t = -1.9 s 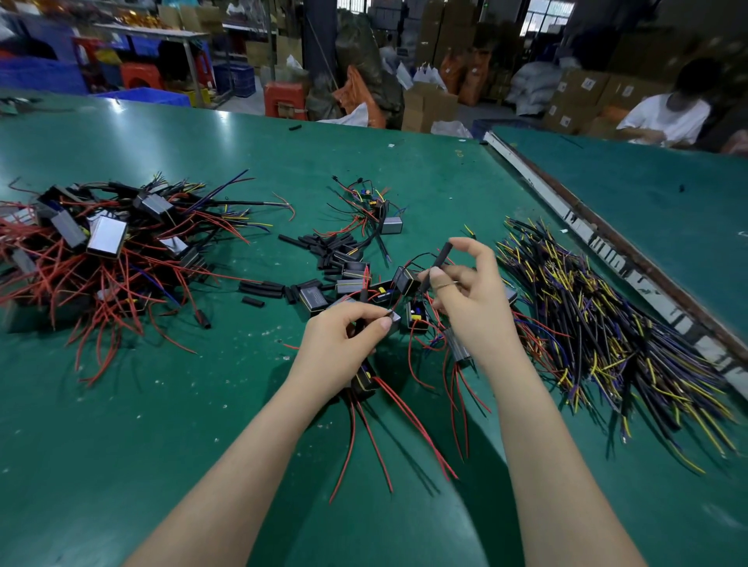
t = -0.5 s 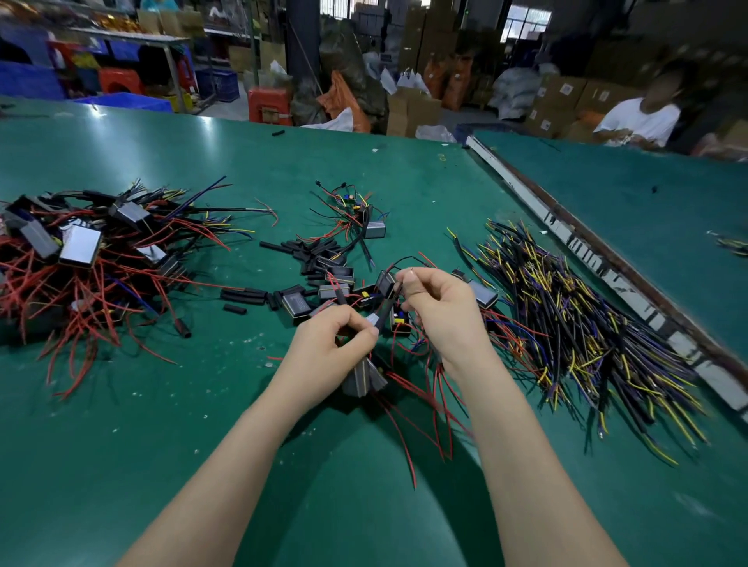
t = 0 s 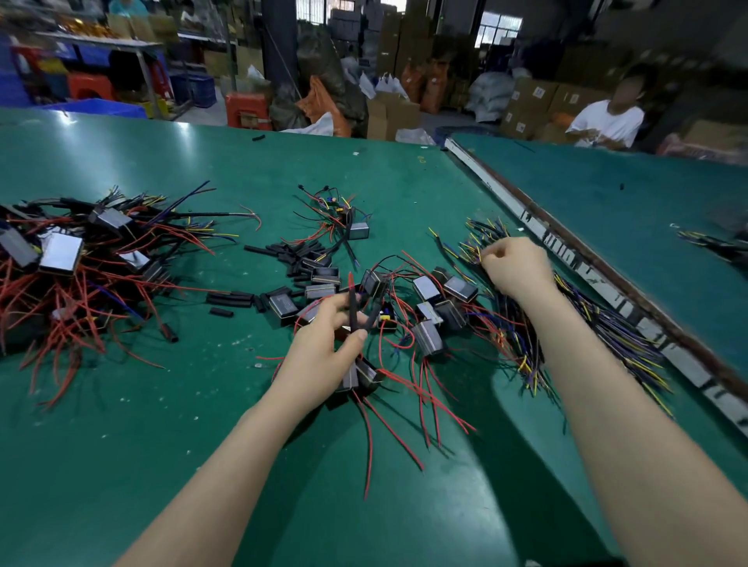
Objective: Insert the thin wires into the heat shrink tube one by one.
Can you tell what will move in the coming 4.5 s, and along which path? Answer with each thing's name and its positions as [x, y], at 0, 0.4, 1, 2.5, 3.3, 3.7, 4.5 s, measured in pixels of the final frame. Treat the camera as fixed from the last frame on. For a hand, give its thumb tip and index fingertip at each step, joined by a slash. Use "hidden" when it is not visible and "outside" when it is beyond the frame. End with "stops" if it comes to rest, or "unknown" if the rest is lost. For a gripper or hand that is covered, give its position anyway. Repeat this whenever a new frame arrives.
wire harness with metal modules and red leads: [359, 374] [353, 377] [333, 388] [332, 396] [333, 408] [338, 401] [332, 413]
black cable with yellow and purple wires: hidden hidden [407, 243] [427, 241] [404, 243] [417, 239] [399, 254]
left hand: [363, 332]/[360, 300] [355, 306]/[366, 299] [350, 303]/[364, 294] [352, 298]/[360, 302] [360, 318]/[360, 329] [363, 307]/[361, 310] [360, 309]/[359, 325]
right hand: [493, 257]/[485, 261] [492, 281]/[503, 287] [405, 245]/[419, 219] [408, 248]/[394, 254] [383, 271]/[378, 268] [391, 259]/[393, 268] [364, 295]/[367, 292]

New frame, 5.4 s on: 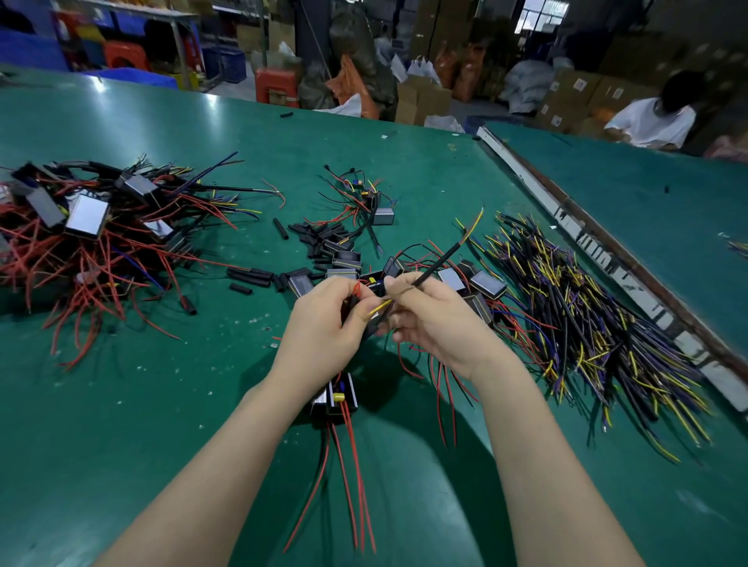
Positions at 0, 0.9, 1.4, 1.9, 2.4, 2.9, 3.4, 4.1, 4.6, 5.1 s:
black cable with yellow and purple wires: [436, 264] [465, 264] [474, 260] [462, 254] [457, 257] [447, 254] [440, 251] [442, 253] [432, 266] [434, 248]
left hand: [370, 298]/[371, 304] [361, 296]/[363, 309] [377, 302]/[385, 310] [378, 298]/[378, 303] [371, 292]/[372, 300] [368, 288]/[370, 293] [362, 293]/[366, 297] [378, 311]/[378, 297] [381, 320]/[378, 300] [383, 315]/[369, 290]
right hand: [382, 281]/[389, 293] [405, 292]/[420, 281] [403, 273]/[413, 266] [404, 267]/[417, 264] [389, 278]/[401, 273] [388, 279]/[402, 273] [389, 290]/[395, 277] [399, 291]/[399, 275] [400, 300]/[390, 282] [380, 282]/[374, 290]

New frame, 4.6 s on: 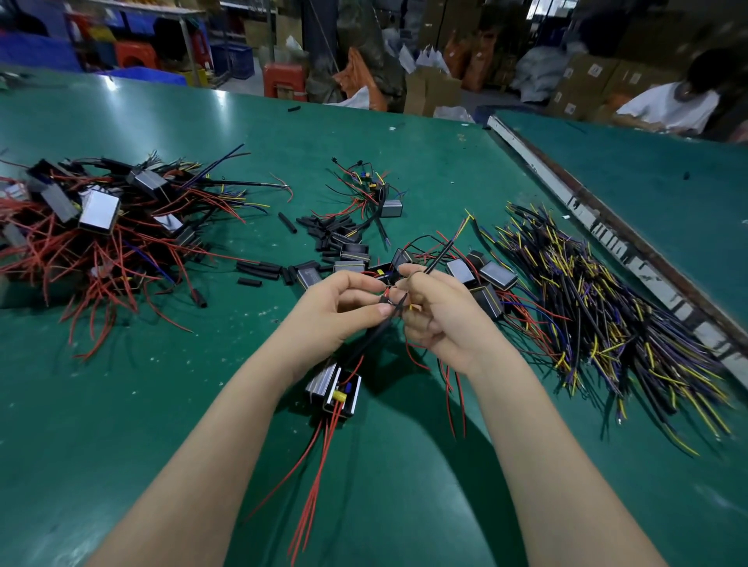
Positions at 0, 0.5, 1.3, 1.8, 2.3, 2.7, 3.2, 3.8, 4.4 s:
wire harness with metal modules and red leads: [335, 389] [332, 391] [330, 390] [331, 389] [326, 393] [326, 394] [326, 395] [324, 410] [334, 392]
black cable with yellow and purple wires: [439, 256] [441, 237] [445, 226] [442, 259] [420, 293] [432, 257] [431, 253] [368, 259] [426, 232]
left hand: [388, 311]/[385, 291] [390, 305]/[375, 280] [390, 296]/[378, 313] [388, 303]/[391, 296] [389, 298]/[385, 295] [391, 301]/[387, 295] [380, 291]/[381, 290] [380, 311]/[381, 308] [369, 279]/[375, 280]
right hand: [407, 290]/[397, 272] [387, 272]/[380, 280] [391, 268]/[386, 283] [393, 267]/[394, 274] [394, 280]/[398, 276] [394, 276]/[400, 276] [390, 269]/[388, 270] [390, 293]/[375, 273] [380, 272]/[386, 273]

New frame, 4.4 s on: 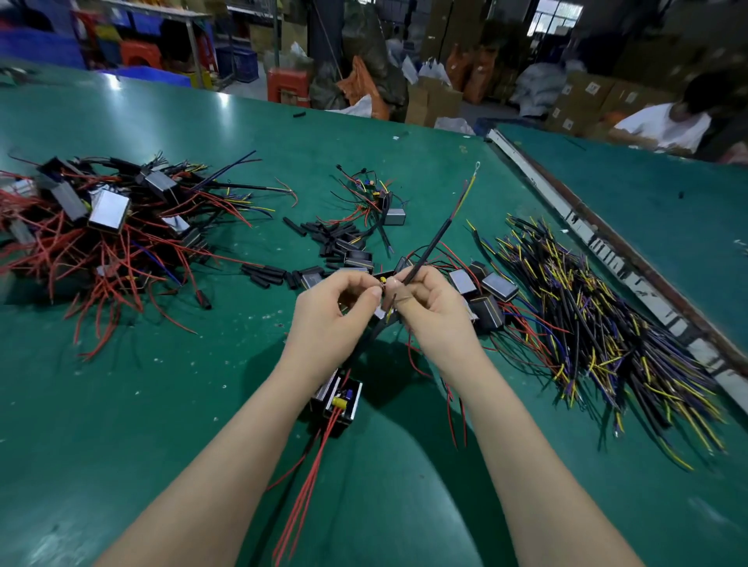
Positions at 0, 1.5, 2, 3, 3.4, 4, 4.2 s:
wire harness with metal modules and red leads: [338, 399] [350, 400] stops
black cable with yellow and purple wires: [432, 243] [422, 256] [422, 259] [425, 239] [438, 235] [423, 228] [428, 227]
left hand: [375, 288]/[383, 290] [376, 292]/[384, 289] [377, 291]/[385, 286] [384, 295]/[397, 294] [385, 285]/[400, 284] [390, 280]/[394, 305] [391, 285]/[399, 299]
right hand: [386, 282]/[392, 282] [388, 280]/[390, 285] [388, 284]/[392, 288] [388, 279]/[398, 284] [394, 273]/[405, 280] [407, 261]/[394, 274] [409, 260]/[397, 271]

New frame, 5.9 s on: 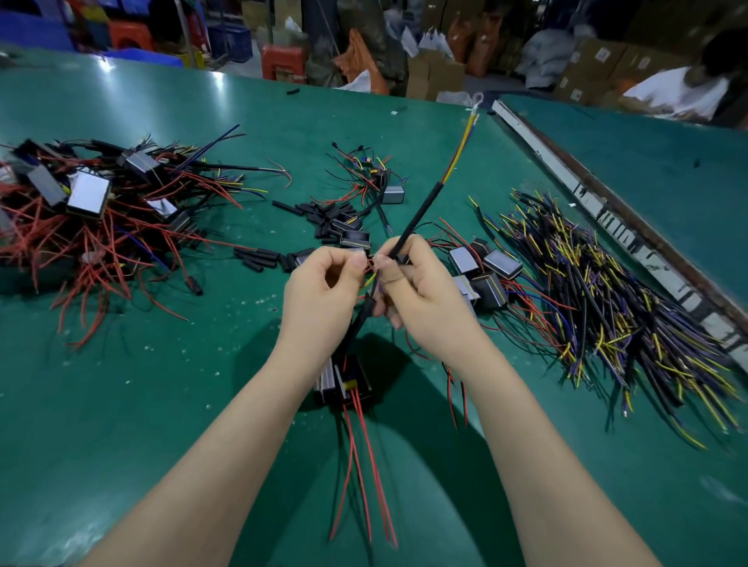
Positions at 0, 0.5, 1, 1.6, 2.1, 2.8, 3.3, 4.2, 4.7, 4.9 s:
wire harness with metal modules and red leads: [341, 380] [348, 383] [345, 376] [340, 377] [335, 362] [332, 368] [336, 368] [330, 374] stops
black cable with yellow and purple wires: [422, 210] [437, 216] [452, 215] [446, 200] [464, 218] [474, 229] [473, 233] [454, 225] [470, 254] [471, 252]
left hand: [358, 252]/[364, 264] [389, 265]/[380, 278] [387, 271]/[399, 281] [381, 261]/[385, 287] [355, 246]/[369, 255] [374, 265]/[383, 250] [379, 254]/[391, 257] [364, 251]/[377, 269] [371, 265]/[380, 263] [373, 270]/[377, 261]
right hand: [377, 257]/[378, 264] [397, 249]/[394, 256] [405, 239]/[407, 255] [398, 251]/[405, 252] [402, 254]/[409, 247] [400, 240]/[424, 242] [394, 245]/[417, 245] [379, 255]/[374, 259] [381, 266]/[387, 258] [386, 256]/[395, 257]

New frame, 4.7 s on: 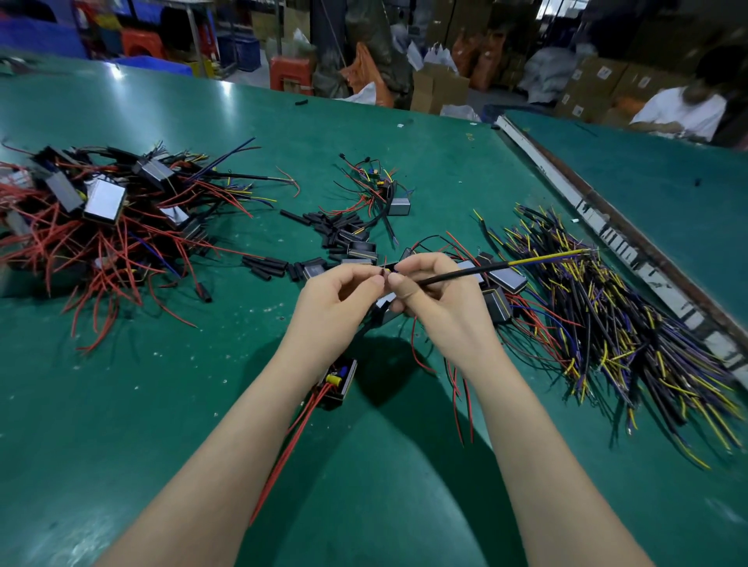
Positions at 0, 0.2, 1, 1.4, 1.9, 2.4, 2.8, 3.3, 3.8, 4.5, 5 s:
black cable with yellow and purple wires: [479, 269] [480, 266] [486, 254] [481, 256] [486, 260] [483, 259] [482, 258] [487, 254] [475, 267] [499, 264] [499, 278]
left hand: [381, 277]/[391, 276] [383, 282]/[388, 274] [388, 281]/[394, 268] [381, 282]/[393, 279] [386, 280]/[383, 271] [389, 274]/[371, 267] [391, 280]/[373, 277] [389, 282]/[385, 280] [384, 274]/[390, 273] [392, 280]/[408, 278] [399, 278]/[409, 302]
right hand: [391, 278]/[397, 271] [396, 268]/[405, 269] [404, 257]/[411, 261] [396, 262]/[407, 261] [398, 266]/[413, 257] [390, 266]/[407, 252] [395, 280]/[409, 256] [401, 278]/[413, 254] [399, 280]/[406, 250] [402, 274]/[405, 259] [406, 283]/[404, 261]

